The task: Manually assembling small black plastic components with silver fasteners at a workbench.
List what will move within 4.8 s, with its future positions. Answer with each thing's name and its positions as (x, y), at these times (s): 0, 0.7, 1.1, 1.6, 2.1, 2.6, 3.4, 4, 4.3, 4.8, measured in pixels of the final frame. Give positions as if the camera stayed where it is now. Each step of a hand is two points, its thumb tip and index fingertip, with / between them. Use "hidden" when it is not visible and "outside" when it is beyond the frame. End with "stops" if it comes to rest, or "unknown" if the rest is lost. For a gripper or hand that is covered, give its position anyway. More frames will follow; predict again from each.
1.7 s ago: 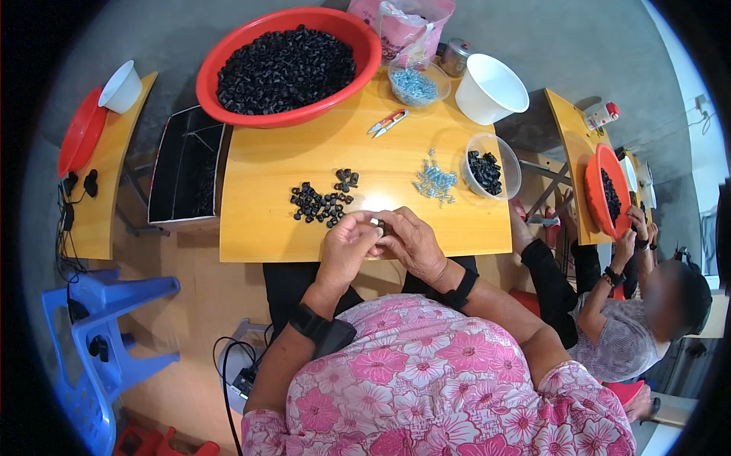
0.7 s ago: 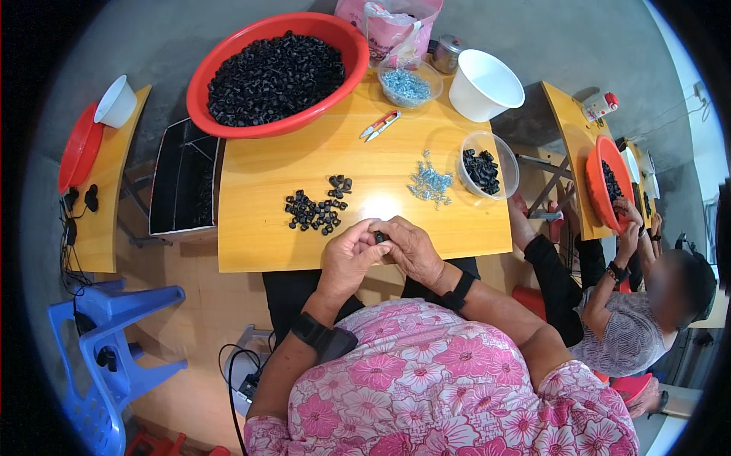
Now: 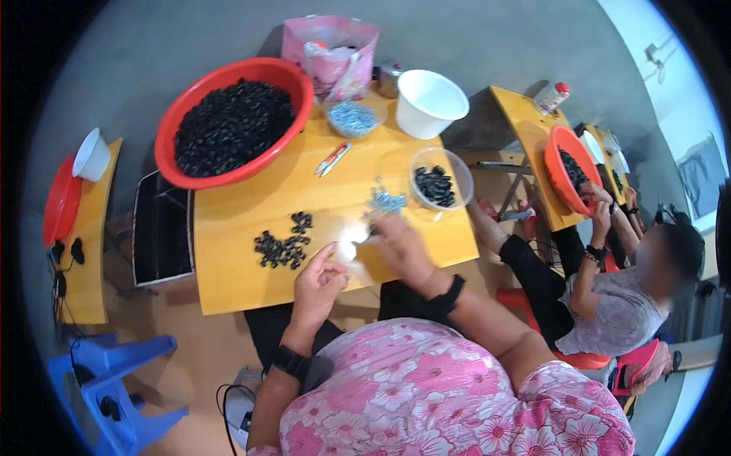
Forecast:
small black plastic part: hidden hidden hidden hidden (311, 214) (311, 214) (312, 212) (337, 246) (341, 253) (342, 266)
left hand: (344, 276)/(335, 248) (350, 273)/(352, 264) (350, 274)/(352, 265) (350, 273)/(351, 264) (348, 270)/(352, 261) (345, 270)/(347, 263) (347, 271)/(350, 262) (334, 260)/(339, 257) (339, 265)/(334, 247) (342, 272)/(341, 261)
right hand: (375, 239)/(367, 220) (333, 230)/(328, 226) (322, 227)/(326, 225) (325, 226)/(328, 224) (341, 232)/(344, 229) (433, 186)/(435, 181) (318, 220)/(315, 209) (346, 253)/(339, 241) (346, 257)/(340, 249) (358, 260)/(355, 255)

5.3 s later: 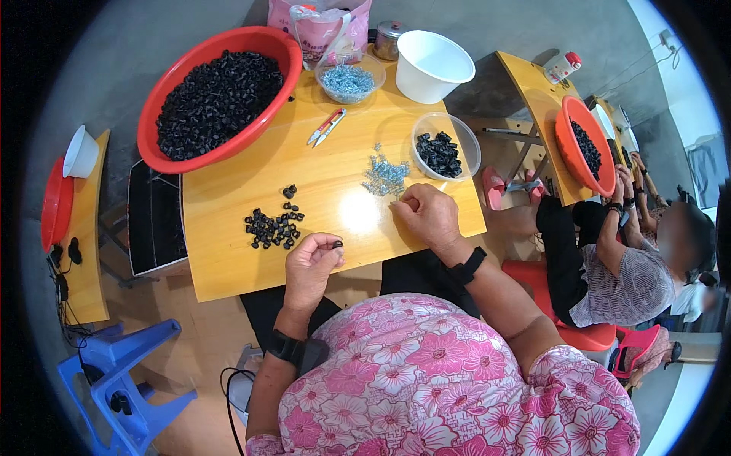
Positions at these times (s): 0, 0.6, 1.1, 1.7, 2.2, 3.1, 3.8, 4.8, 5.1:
right hand: (402, 203)/(409, 202) (400, 209)/(401, 205) (360, 234)/(357, 225) (354, 241)/(351, 232) (352, 246)/(353, 239) (354, 257)/(346, 247) (353, 242)/(346, 238) (355, 249)/(348, 241) (355, 241)/(350, 234)

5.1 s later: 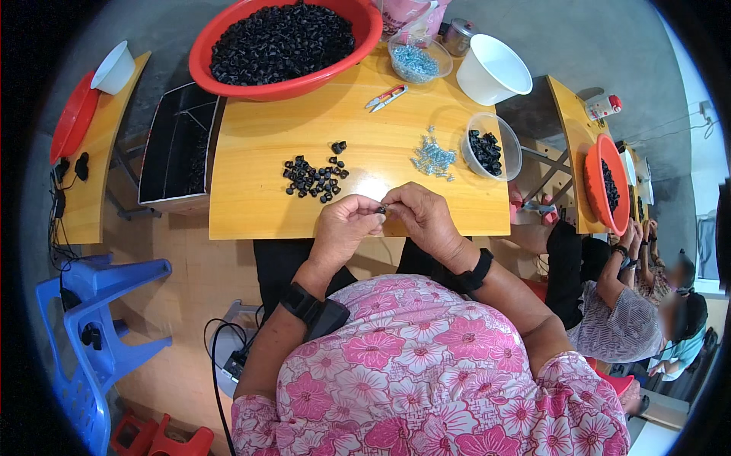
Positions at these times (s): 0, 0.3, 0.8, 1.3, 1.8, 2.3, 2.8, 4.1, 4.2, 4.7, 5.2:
small black plastic part: (343, 145) (343, 145) (343, 145) (343, 145) (343, 145) (343, 145) (344, 150) (387, 209) (387, 209) (387, 211) (381, 204)
right hand: (392, 211)/(389, 202) (395, 210)/(390, 203) (395, 209)/(392, 201) (396, 209)/(391, 203) (395, 213)/(386, 200) (375, 164)/(363, 156) (355, 154)/(347, 147) (395, 214)/(384, 205) (395, 214)/(384, 205) (391, 221)/(381, 205) (382, 221)/(379, 192)

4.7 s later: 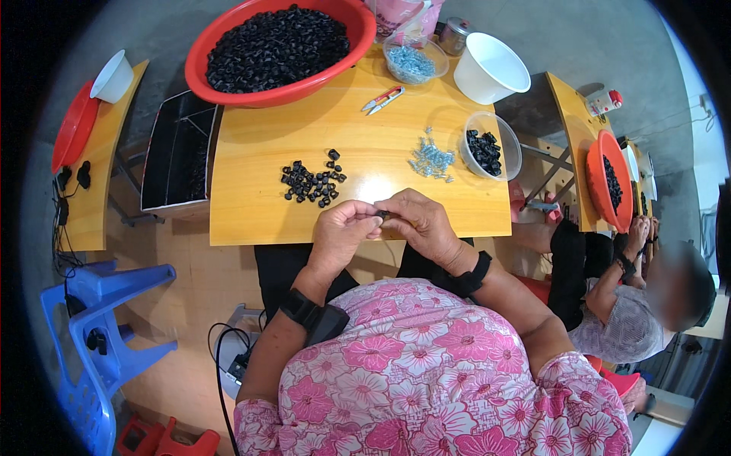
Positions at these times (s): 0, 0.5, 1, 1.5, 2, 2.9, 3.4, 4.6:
small black plastic part: (385, 214) (379, 207) (378, 209) (378, 200) (377, 203) stops
left hand: (376, 219)/(377, 213) (375, 211)/(376, 208) (370, 205)/(377, 206) (370, 206)/(375, 202) (373, 209)/(376, 205) (385, 224)/(381, 194) stops
right hand: (390, 224)/(380, 209) (381, 224)/(376, 196) (378, 226)/(372, 196) (379, 220)/(377, 192) (377, 224)/(376, 196) stops

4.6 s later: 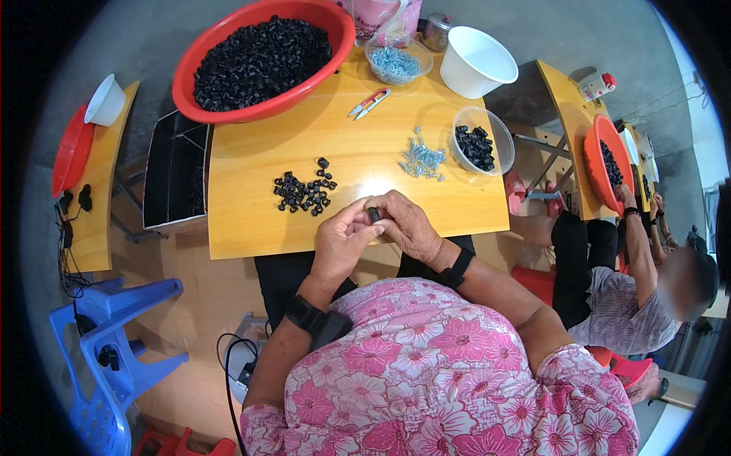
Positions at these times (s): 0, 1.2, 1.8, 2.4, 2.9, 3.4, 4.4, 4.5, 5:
small black plastic part: (323, 163) (323, 163) (344, 168) (367, 205) (365, 208) stops
left hand: (381, 228)/(375, 199) (371, 228)/(374, 219) (369, 222)/(369, 210) (359, 214)/(357, 197) (362, 216)/(365, 212) stops
right hand: (375, 224)/(369, 205) (353, 161)/(336, 152) (354, 175)/(345, 164) (372, 213)/(363, 202) (371, 232)/(367, 212) (450, 184)/(449, 177) (449, 184)/(448, 179) (449, 183)/(449, 179) (439, 182)/(439, 178)

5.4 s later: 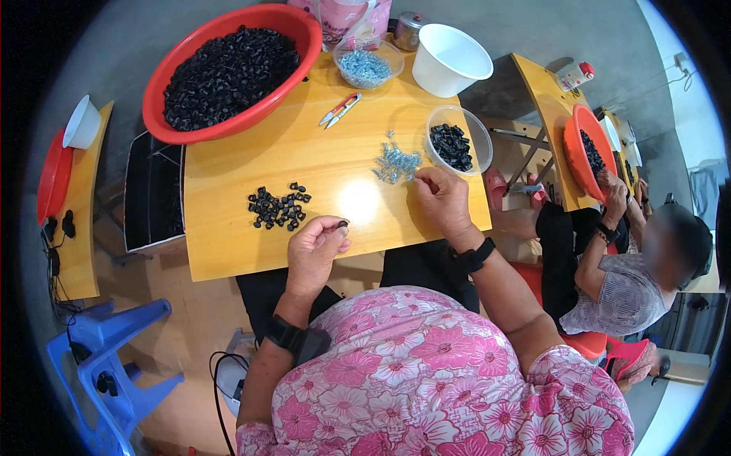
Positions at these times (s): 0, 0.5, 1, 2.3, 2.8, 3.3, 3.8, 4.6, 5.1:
small tangle of silver springs: (411, 178) (404, 184) (401, 188) (370, 198) (367, 204) stops
left hand: (341, 230)/(343, 223) (342, 230)/(344, 223) (341, 230)/(343, 223) (372, 213)/(370, 200) (367, 209)/(369, 209) stops
right hand: (420, 182)/(417, 179) (411, 185)/(412, 180) (409, 189)/(410, 185) (385, 199)/(382, 194) (378, 203)/(376, 196) (379, 207)/(375, 199) (376, 210)/(375, 201) stops

